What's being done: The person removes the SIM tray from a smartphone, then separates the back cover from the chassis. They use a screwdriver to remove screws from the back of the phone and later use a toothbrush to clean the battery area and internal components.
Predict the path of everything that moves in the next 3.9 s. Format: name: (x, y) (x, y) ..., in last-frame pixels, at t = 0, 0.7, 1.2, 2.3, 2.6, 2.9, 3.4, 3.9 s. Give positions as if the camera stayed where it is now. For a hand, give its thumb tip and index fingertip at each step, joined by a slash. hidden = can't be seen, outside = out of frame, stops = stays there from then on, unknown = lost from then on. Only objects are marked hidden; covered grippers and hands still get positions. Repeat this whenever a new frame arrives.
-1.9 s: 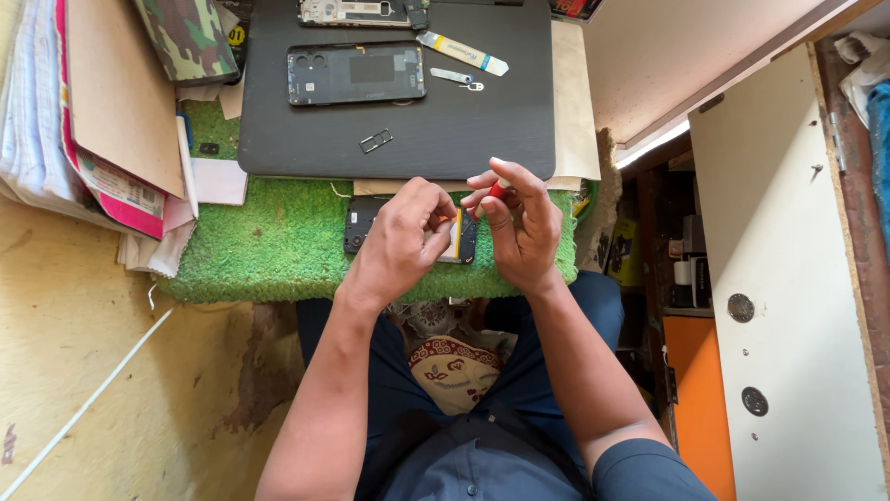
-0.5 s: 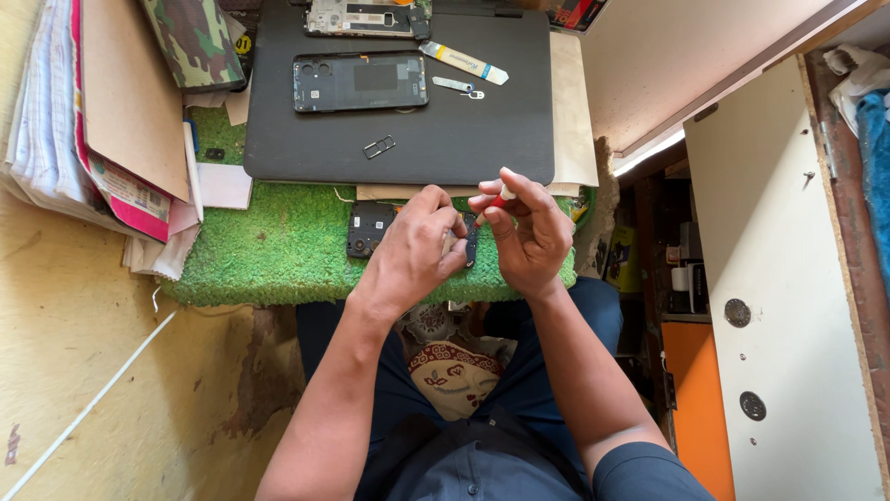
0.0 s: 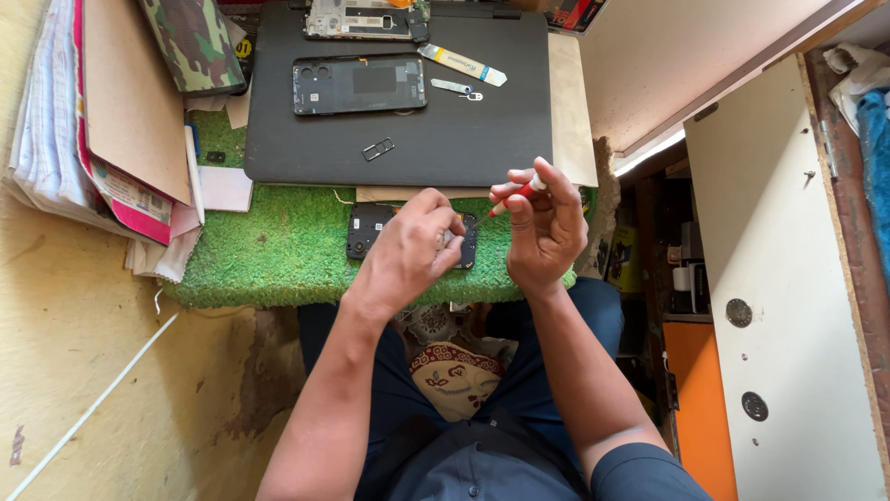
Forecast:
small red screwdriver: (516, 196) (518, 192) (515, 190) (499, 190) (483, 197) (481, 203) (476, 202) (483, 198)
left hand: (460, 241)/(454, 230) (448, 213)/(442, 215) (361, 54)/(355, 52) (455, 220)/(450, 209) (458, 220)/(451, 211) (460, 220)/(453, 209) (459, 218)/(458, 210) (466, 218)/(477, 191)
right hand: (514, 199)/(538, 162) (514, 198)/(538, 161) (507, 196)/(527, 159) (492, 192)/(510, 159) (470, 200)/(490, 173) (489, 202)/(480, 180) (477, 204)/(472, 184) (466, 199)/(478, 168)

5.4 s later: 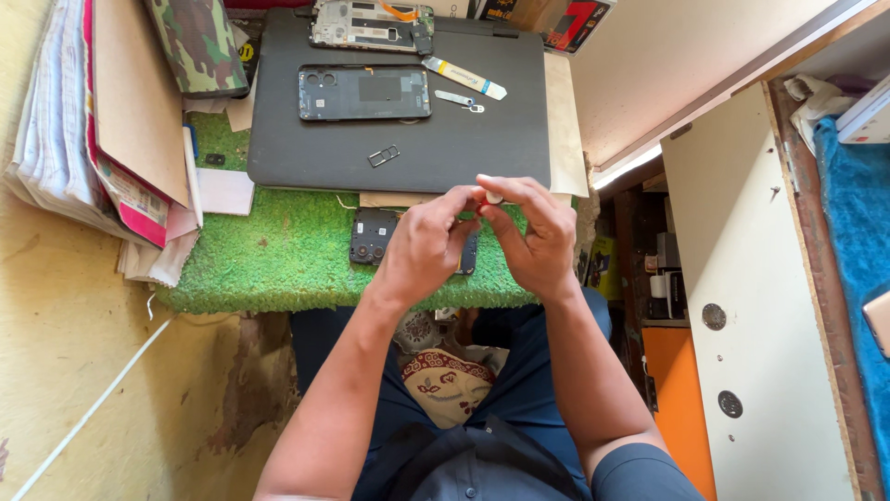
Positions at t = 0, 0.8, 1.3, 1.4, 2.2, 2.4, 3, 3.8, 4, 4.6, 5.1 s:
small red screwdriver: (485, 203) (532, 194) (511, 205) (507, 205) (497, 196) (494, 203) (499, 196) (499, 203) (506, 203) (530, 197) (553, 211)
left hand: (479, 219)/(484, 193) (467, 240)/(459, 222) (465, 262)/(459, 217) (465, 262)/(460, 217) (441, 239)/(452, 211) (426, 207)/(442, 190) (433, 208)/(440, 189) (469, 228)/(471, 216) (471, 226)/(466, 223) (465, 219)/(461, 226) (489, 220)/(478, 226)
right hand: (480, 207)/(482, 175) (528, 191)/(526, 159) (517, 201)/(522, 189) (514, 200)/(518, 187) (493, 199)/(488, 166) (477, 216)/(486, 182) (492, 197)/(502, 166) (502, 202)/(497, 168) (491, 204)/(502, 169) (534, 198)/(545, 165) (559, 212)/(575, 180)

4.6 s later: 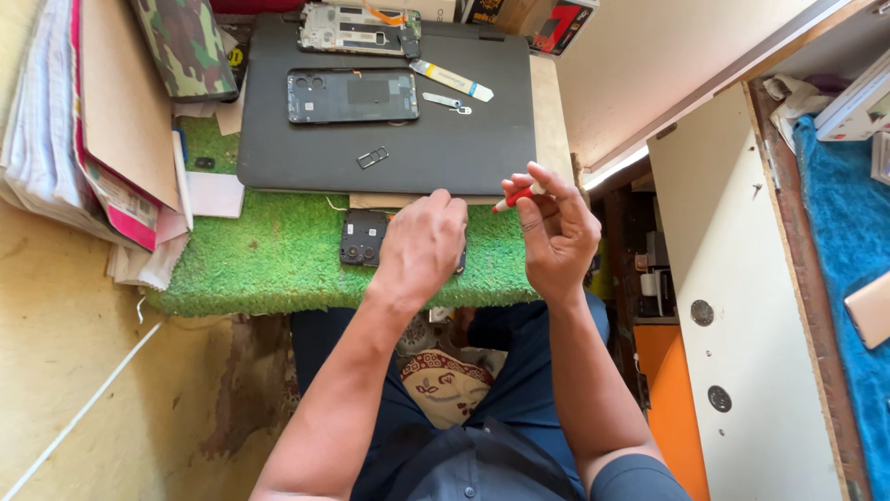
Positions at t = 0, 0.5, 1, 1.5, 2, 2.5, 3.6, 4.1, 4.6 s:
small red screwdriver: (517, 196) (541, 210) (542, 212) (533, 212) (533, 212) (523, 216) (503, 216) (490, 218) (494, 209)
left hand: (455, 220)/(451, 226) (480, 221)/(469, 227) (464, 217)/(452, 226) (447, 220)/(447, 215) (451, 216)/(445, 212) (421, 168)/(408, 169) (439, 235)/(435, 230) stops
right hand: (522, 198)/(531, 165) (546, 211)/(561, 179) (547, 211)/(563, 181) (540, 211)/(553, 180) (539, 212)/(550, 183) (528, 214)/(536, 184) (500, 215)/(518, 188) (476, 220)/(490, 190) (478, 210)/(494, 182)

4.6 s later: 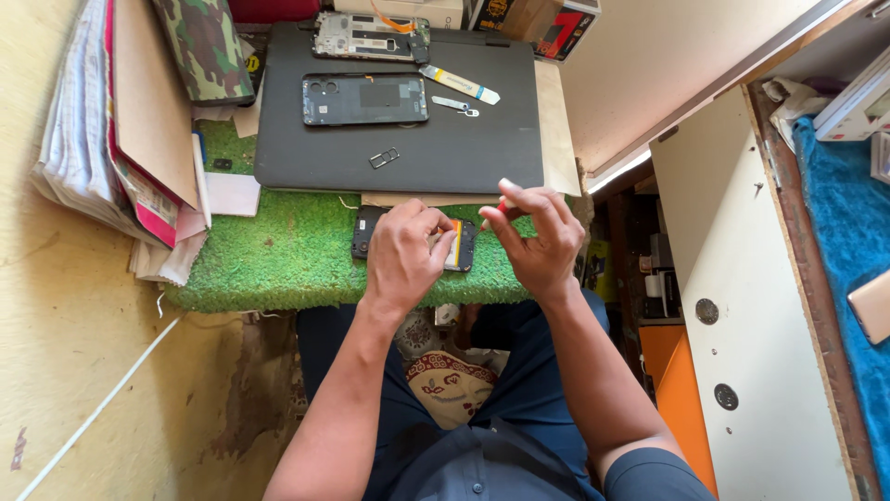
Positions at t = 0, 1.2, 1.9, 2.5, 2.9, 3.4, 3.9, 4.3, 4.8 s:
right hand: (485, 208)/(501, 181) (484, 226)/(480, 194) (498, 215)/(485, 187) (475, 218)/(489, 183) (479, 216)/(489, 180) (499, 219)/(490, 191) (499, 215)/(506, 185) (492, 220)/(501, 188) (488, 221)/(487, 192)

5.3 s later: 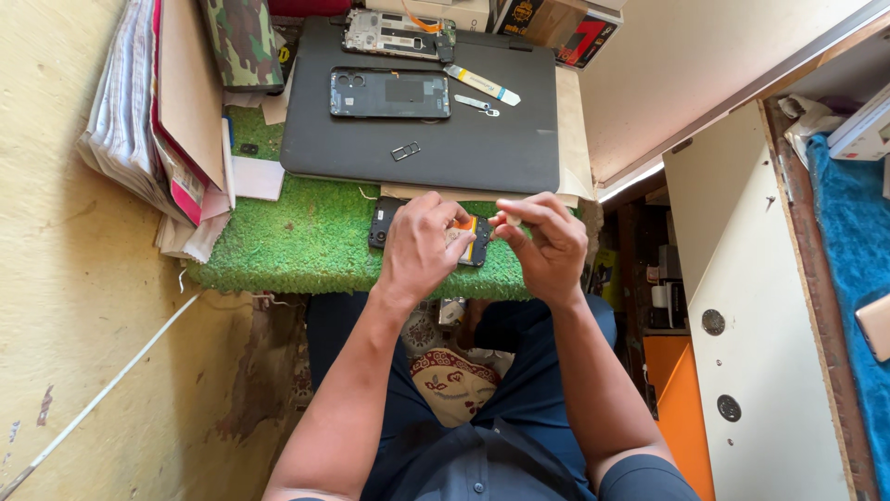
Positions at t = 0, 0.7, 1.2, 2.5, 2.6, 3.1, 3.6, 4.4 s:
left hand: (474, 236)/(462, 223) (470, 237)/(458, 218) (473, 235)/(462, 222) (471, 249)/(464, 223) (467, 255)/(466, 222) stops
right hand: (497, 227)/(502, 203) (489, 234)/(501, 206) (495, 221)/(508, 190) (499, 228)/(505, 195) (507, 229)/(507, 201) (510, 225)/(519, 192) (492, 239)/(508, 209) (494, 241)/(493, 218)

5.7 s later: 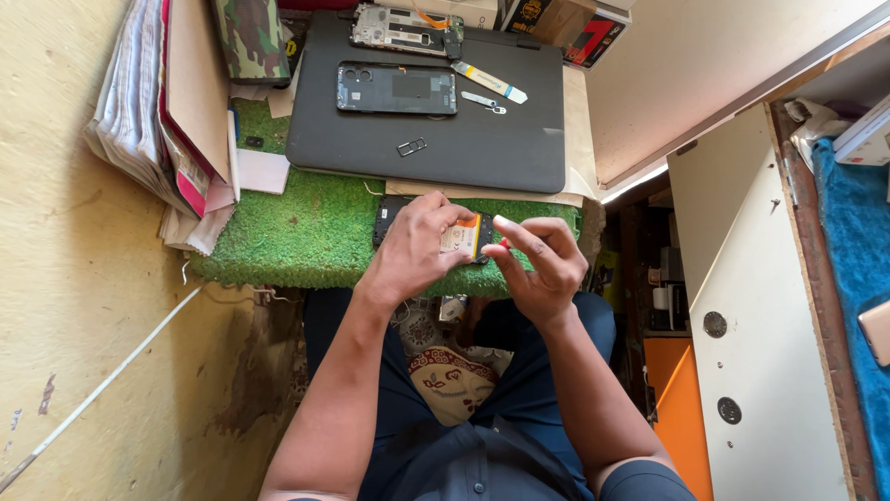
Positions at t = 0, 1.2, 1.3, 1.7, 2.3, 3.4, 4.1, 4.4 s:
small red screwdriver: (503, 244) (498, 247) (501, 247) (505, 243) (504, 238) (530, 205) (509, 240) (511, 249)
left hand: (471, 256)/(469, 216) (472, 257)/(470, 218) (471, 256)/(470, 217) (472, 257)/(471, 217) (473, 256)/(471, 216) (478, 262)/(471, 261) (473, 226)/(471, 223) (473, 217)/(471, 213)
right hand: (487, 244)/(501, 213) (502, 265)/(501, 230) (482, 249)/(498, 219) (488, 248)/(500, 219) (497, 241)/(502, 213) (531, 211)/(525, 181) (474, 271)/(485, 203) (474, 274)/(486, 204)

